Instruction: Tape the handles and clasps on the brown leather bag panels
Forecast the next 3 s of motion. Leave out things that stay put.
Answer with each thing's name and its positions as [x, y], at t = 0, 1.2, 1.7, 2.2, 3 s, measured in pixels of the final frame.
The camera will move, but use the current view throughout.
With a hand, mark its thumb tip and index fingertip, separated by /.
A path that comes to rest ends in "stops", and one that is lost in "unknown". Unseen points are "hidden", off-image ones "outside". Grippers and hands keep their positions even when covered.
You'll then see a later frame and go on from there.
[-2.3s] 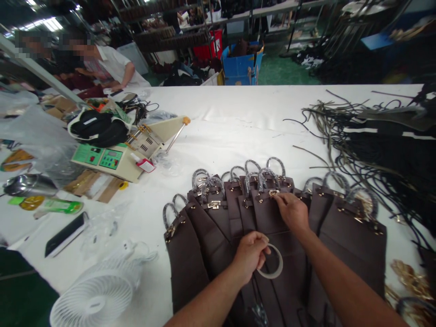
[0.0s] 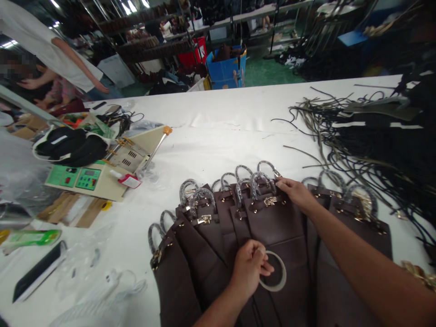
roll of clear tape: [272, 271] [273, 271] [260, 258] [270, 244] [264, 241]
stack of brown leather bag panels: [354, 259] [354, 259] [336, 260] [319, 261] hidden
left hand: [265, 246]/[264, 253] [266, 246]/[265, 252] [253, 240]/[255, 247] [262, 228]/[262, 231] [253, 226]/[250, 227]

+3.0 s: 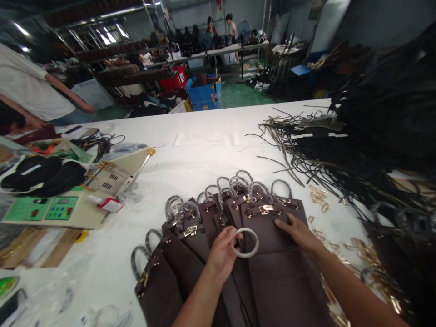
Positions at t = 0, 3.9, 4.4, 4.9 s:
roll of clear tape: [245, 243] [372, 309] [297, 285] outside
left hand: [234, 231]/[233, 233] [393, 306]/[373, 295] [313, 275]/[298, 265] outside

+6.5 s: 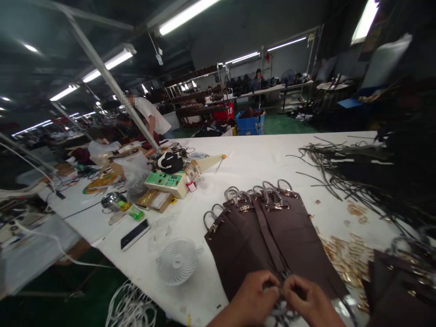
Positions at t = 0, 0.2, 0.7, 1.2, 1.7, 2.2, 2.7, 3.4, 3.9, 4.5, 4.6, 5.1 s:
roll of clear tape: [279, 295] [279, 281] [267, 266] [268, 268] [266, 258] [262, 246] [257, 269] [248, 266] [244, 270] stops
left hand: [275, 294]/[280, 293] [281, 270]/[281, 272] [263, 247]/[264, 257] [265, 251]/[267, 261] [267, 248]/[269, 258] [264, 247]/[264, 241] [260, 278]/[253, 248] [244, 254]/[247, 260] [238, 251]/[242, 261] stops
right hand: [285, 291]/[289, 300] [286, 273]/[291, 281] [284, 203]/[287, 209] [283, 206]/[285, 210] [282, 206]/[284, 209] [281, 209]/[285, 209] [263, 267]/[265, 272] [245, 252]/[253, 259] [248, 201]/[251, 204] [241, 199]/[243, 201] [241, 197]/[243, 200] [237, 199]/[241, 201]

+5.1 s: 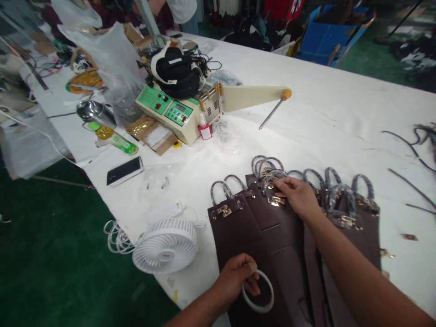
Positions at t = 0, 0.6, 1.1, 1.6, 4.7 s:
roll of clear tape: [258, 291] [259, 291] [259, 291] [259, 291] outside
left hand: [257, 263]/[255, 270] [258, 263]/[256, 270] [257, 264]/[256, 270] [258, 263]/[256, 269] outside

